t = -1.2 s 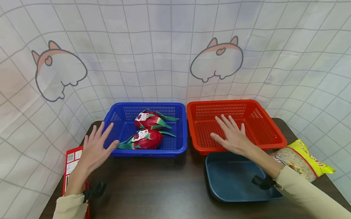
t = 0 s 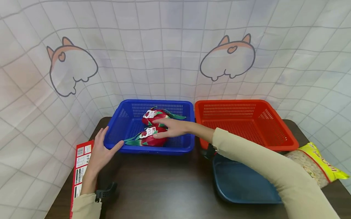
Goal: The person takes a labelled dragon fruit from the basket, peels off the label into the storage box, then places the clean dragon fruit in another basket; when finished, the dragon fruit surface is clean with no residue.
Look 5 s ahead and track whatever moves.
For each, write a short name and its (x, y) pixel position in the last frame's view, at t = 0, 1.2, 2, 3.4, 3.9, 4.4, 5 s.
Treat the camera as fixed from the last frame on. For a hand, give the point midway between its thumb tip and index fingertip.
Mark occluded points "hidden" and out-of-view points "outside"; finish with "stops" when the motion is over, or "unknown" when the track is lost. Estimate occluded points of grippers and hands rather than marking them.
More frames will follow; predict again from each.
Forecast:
red dragon fruit: (153, 137) (154, 137) (155, 137) (162, 132) (163, 126) (158, 122) (157, 144)
white and red sticker label: (149, 132) (147, 132) (148, 133) (154, 125) (157, 115) (154, 111) (154, 136)
right hand: (154, 128) (143, 132) (147, 132) (153, 126) (156, 116) (153, 111) (154, 135)

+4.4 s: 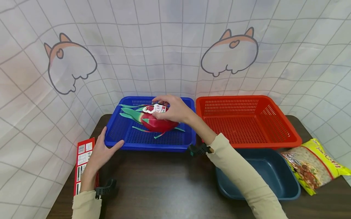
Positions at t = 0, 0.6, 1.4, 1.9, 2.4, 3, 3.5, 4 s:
red dragon fruit: (159, 120) (158, 143) (172, 184) (172, 185) (174, 186) (174, 184) stops
white and red sticker label: (155, 109) (155, 135) (168, 177) (169, 179) stops
right hand: (154, 109) (154, 133) (166, 174) (167, 176) (170, 178) (172, 176) stops

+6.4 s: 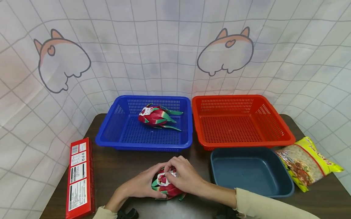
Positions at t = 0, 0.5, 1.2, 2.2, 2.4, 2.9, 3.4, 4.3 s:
white and red sticker label: (166, 178) (166, 178) (165, 179) (212, 167) (223, 167) (225, 170) stops
right hand: (166, 171) (166, 171) (165, 170) (207, 161) (217, 160) (220, 164) stops

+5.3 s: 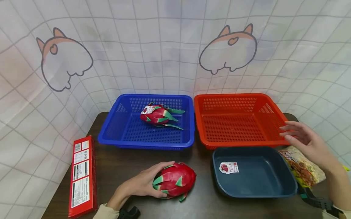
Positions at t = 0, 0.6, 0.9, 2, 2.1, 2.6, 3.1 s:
red dragon fruit: (176, 180) (176, 180) (176, 181) (180, 183) (181, 182) (193, 163) (233, 133)
left hand: (171, 175) (170, 175) (170, 175) (181, 179) (181, 177) (193, 159) (229, 131)
right hand: (280, 130) (288, 123) (280, 127) (277, 130) stops

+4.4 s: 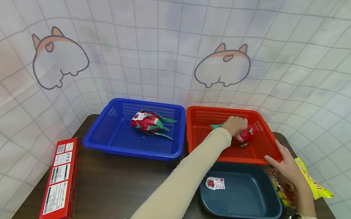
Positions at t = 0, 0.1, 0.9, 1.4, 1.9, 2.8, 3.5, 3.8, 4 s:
left hand: (239, 133) (238, 133) (237, 132) (244, 132) (240, 134) (186, 132) (143, 128) (129, 128) (121, 126)
right hand: (267, 147) (266, 147) (266, 146) (266, 146) (266, 146) (278, 144) (260, 135) (215, 134) (194, 135)

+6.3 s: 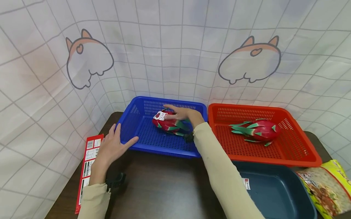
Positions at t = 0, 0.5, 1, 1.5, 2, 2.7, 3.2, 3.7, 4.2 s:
red dragon fruit: (168, 122) (167, 122) (164, 118) (157, 106) (157, 111) (165, 168) (169, 183) stops
right hand: (164, 112) (164, 114) (162, 109) (159, 97) (158, 101) (165, 157) (166, 172) stops

